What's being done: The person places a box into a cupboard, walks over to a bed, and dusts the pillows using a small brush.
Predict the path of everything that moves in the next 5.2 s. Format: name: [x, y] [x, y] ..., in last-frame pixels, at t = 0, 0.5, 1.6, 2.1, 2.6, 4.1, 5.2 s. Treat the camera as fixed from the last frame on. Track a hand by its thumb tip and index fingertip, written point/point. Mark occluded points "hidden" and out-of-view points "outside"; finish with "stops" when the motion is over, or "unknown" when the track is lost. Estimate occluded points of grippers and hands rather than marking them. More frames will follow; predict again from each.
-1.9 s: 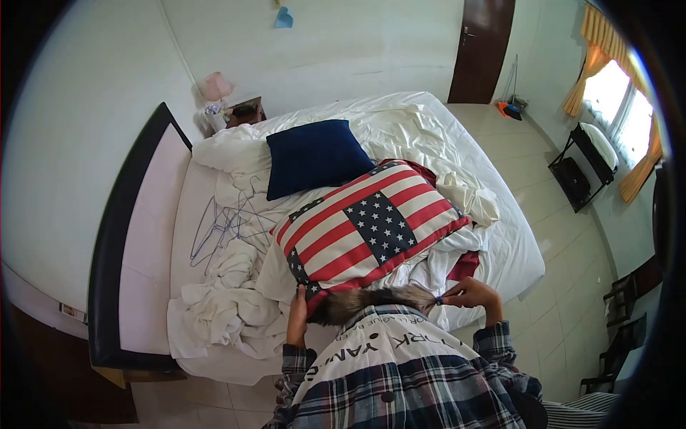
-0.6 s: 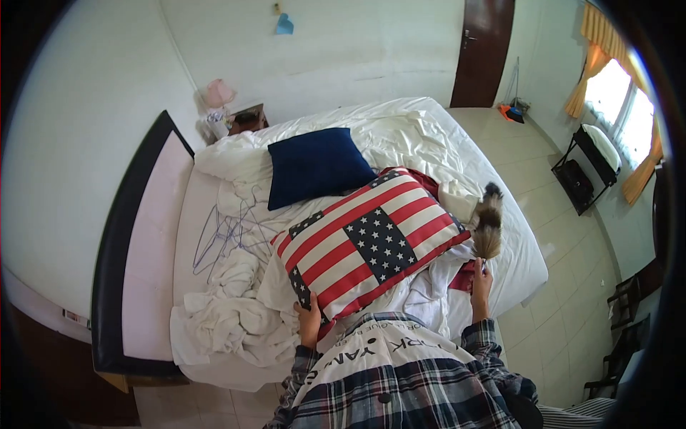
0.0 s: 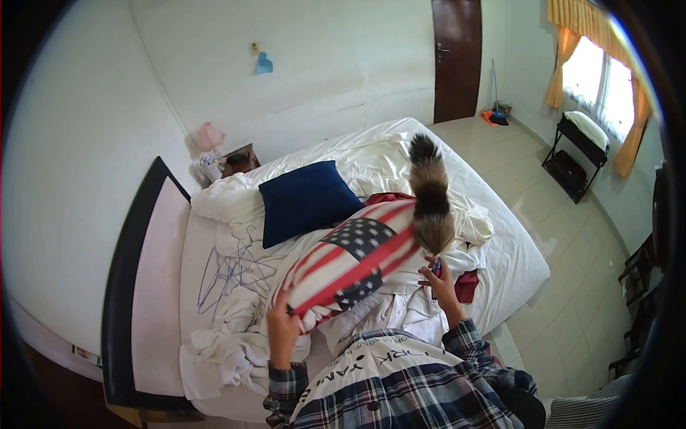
American flag pillow: [348, 261] [318, 293] [330, 284] [319, 281] [319, 281] [319, 281] hidden
feather duster: [431, 199] [419, 209] [423, 187] [379, 167] [410, 223] stops
cream pillowcase: [472, 223] [472, 223] [472, 223] [372, 284] [333, 279] [529, 342] [541, 339]
left hand: [292, 316]/[292, 292] [250, 341]/[254, 331] [329, 322]/[297, 313] [365, 281]/[359, 268] [291, 280]/[303, 264] [538, 304]/[551, 293] [554, 267]/[556, 265]
right hand: [424, 269]/[428, 258] [430, 266]/[431, 273] [438, 244]/[442, 238] [430, 250]/[435, 246] [414, 277]/[401, 277] [615, 360]/[615, 364] [598, 380]/[597, 380]

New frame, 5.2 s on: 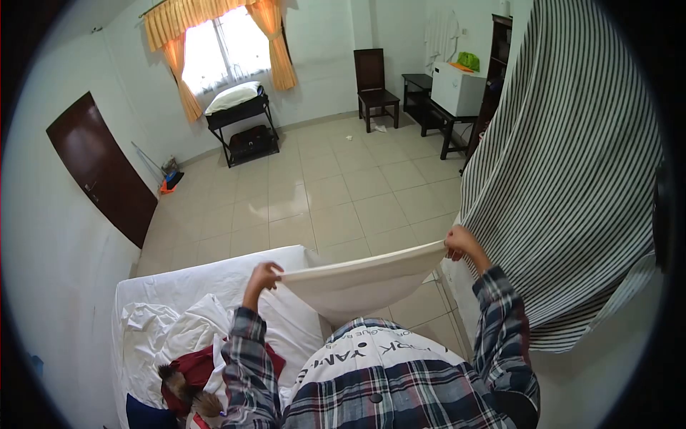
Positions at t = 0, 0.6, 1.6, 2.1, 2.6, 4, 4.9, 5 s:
cream pillowcase: [362, 284] [373, 282] [378, 240] [379, 272] [377, 238] [275, 297] [239, 224] [247, 252]
left hand: [278, 276]/[279, 270] [311, 340]/[312, 338] [312, 324]/[310, 321] [286, 227]/[293, 226] [304, 313]/[308, 311] [157, 348]/[160, 341] [116, 254]/[117, 248] [134, 284]/[136, 279]
right hand: [448, 237]/[447, 238] [440, 330]/[438, 331] [451, 318]/[451, 311] [486, 228]/[477, 222] [450, 314]/[450, 307] [351, 258]/[350, 258] [319, 210]/[312, 208] [310, 250]/[305, 249]

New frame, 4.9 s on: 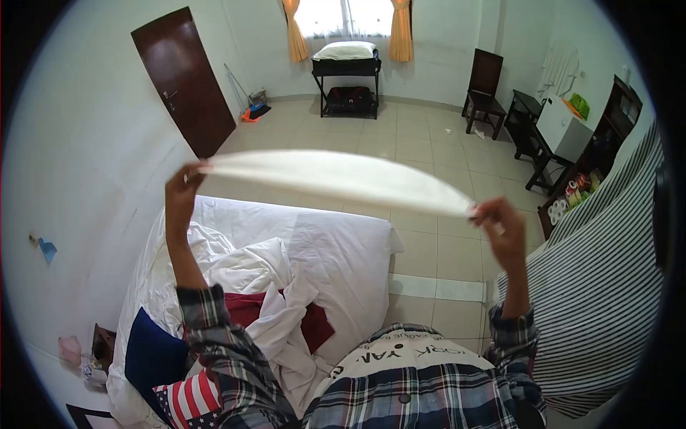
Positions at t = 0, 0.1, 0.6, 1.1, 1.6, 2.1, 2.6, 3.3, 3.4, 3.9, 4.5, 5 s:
feather duster: [238, 358] [238, 358] [238, 358] [238, 358] [205, 330] [256, 255] [352, 223] [371, 299] [366, 250] [366, 319] [362, 190] [298, 230]
cream pillowcase: [338, 180] [333, 210] [326, 267] [323, 274] [323, 274] [323, 274] [306, 291] [314, 285] [312, 289] [315, 288] [315, 284] [312, 296]
left hand: [204, 174]/[208, 168] [211, 213]/[215, 208] [243, 289]/[244, 288] [230, 325]/[217, 313] [252, 369]/[246, 375] [320, 304]/[317, 307] [364, 315]/[341, 320] [362, 344]/[364, 345] [363, 344]/[364, 346] [359, 349]/[359, 353] [280, 307]/[275, 316] [270, 322]/[273, 327]
right hand: [483, 217]/[479, 213] [446, 249]/[442, 246] [382, 319]/[378, 318] [373, 337]/[369, 335] [374, 325]/[371, 324] [352, 289]/[346, 293] [387, 257]/[386, 254] [411, 283]/[405, 280] [408, 270]/[405, 265] [401, 290]/[396, 287] [375, 225]/[381, 230] [340, 249]/[348, 249]

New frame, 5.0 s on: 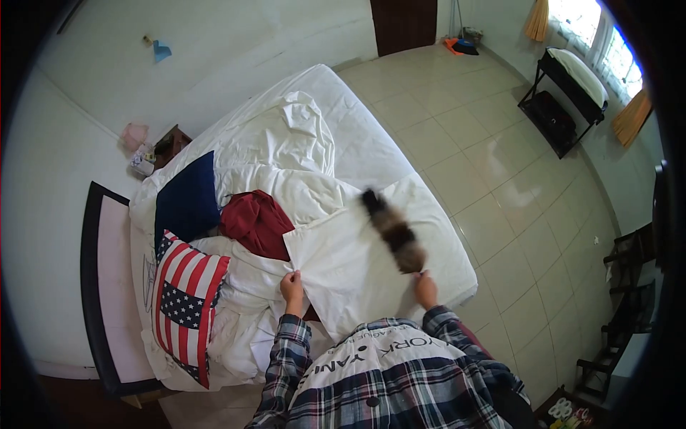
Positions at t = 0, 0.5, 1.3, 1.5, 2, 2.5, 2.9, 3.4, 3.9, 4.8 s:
feather duster: [394, 233] [340, 265] [466, 172] [465, 185] [463, 218] [512, 218] [495, 237] [474, 260] [434, 171] [407, 230]
cream pillowcase: [364, 261] [376, 251] [373, 256] [373, 256] [373, 256] [373, 256] [373, 256] [373, 256] [373, 256] [365, 259]
left hand: [297, 271]/[296, 276] [295, 248]/[290, 255] [379, 266]/[384, 247] [373, 266]/[380, 248] [375, 263]/[378, 249] [369, 281]/[375, 262] [360, 303]/[366, 287] [357, 321]/[358, 313] [355, 310]/[357, 303] [349, 305]/[348, 297]
right hand: [416, 273]/[422, 277] [393, 275]/[400, 272] [468, 219]/[468, 225] [469, 253]/[473, 258] [480, 248]/[482, 253] [514, 259]/[515, 267] [496, 310]/[497, 312] [485, 259]/[489, 264] [449, 196]/[456, 201] [430, 278]/[436, 279]

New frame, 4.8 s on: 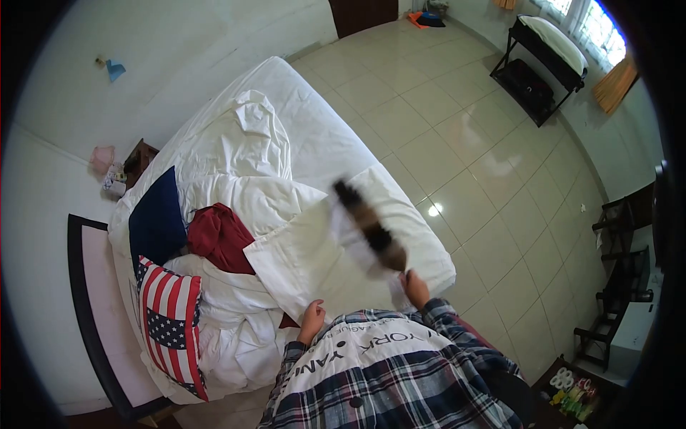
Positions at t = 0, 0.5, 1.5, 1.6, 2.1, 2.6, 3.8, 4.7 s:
feather duster: [372, 228] [429, 198] [418, 275] [453, 264] [363, 318] [339, 280] [425, 215] [438, 213]
cream pillowcase: [338, 255] [341, 251] [347, 255] [347, 255] [349, 263] [341, 272] [335, 260] [335, 251]
left hand: [322, 310]/[321, 302] [318, 308]/[311, 296] [317, 336]/[303, 330] [318, 336]/[304, 331] [319, 346]/[320, 348] [298, 358]/[287, 354] [282, 298]/[270, 283] [258, 259]/[256, 267]
right hand: [402, 276]/[409, 276] [422, 243]/[429, 248] [439, 314]/[446, 314] [452, 306]/[455, 310] [407, 334]/[412, 328] [388, 307]/[395, 302] [424, 252]/[427, 258] [427, 249]/[429, 254]

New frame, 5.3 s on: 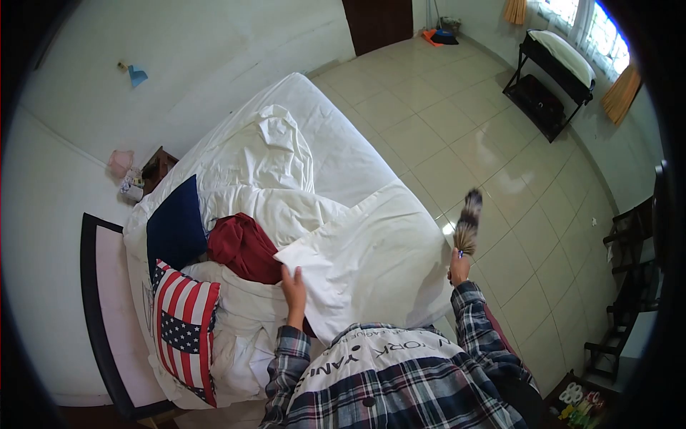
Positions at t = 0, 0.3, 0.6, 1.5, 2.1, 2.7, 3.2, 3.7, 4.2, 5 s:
feather duster: [468, 223] [385, 198] [403, 200] hidden [547, 289] [435, 268] [439, 261] [386, 323] [432, 286] [390, 273]
cream pillowcase: [362, 262] [369, 260] [387, 279] [555, 196] [467, 235] [406, 257] [398, 260] stops
white shirt: [249, 295] [249, 295] [249, 295] [249, 295] [249, 295] [249, 295] [300, 286] [296, 290] [294, 291] [288, 292]
left hand: [301, 268]/[292, 263] [387, 285]/[383, 270] [388, 310]/[386, 295] [464, 82]/[463, 80] [372, 190]/[380, 187] [329, 215]/[337, 214] [335, 272]/[346, 259] [347, 300]/[352, 285] [340, 298]/[338, 279] [364, 318]/[362, 300]
right hand: [451, 249]/[452, 260] [387, 275]/[396, 270] [395, 283]/[401, 272] [636, 276]/[636, 277] [492, 315]/[497, 318] [412, 338]/[422, 332] [442, 320]/[449, 319] [430, 349]/[428, 342] [436, 335]/[441, 329] [428, 304]/[430, 299]

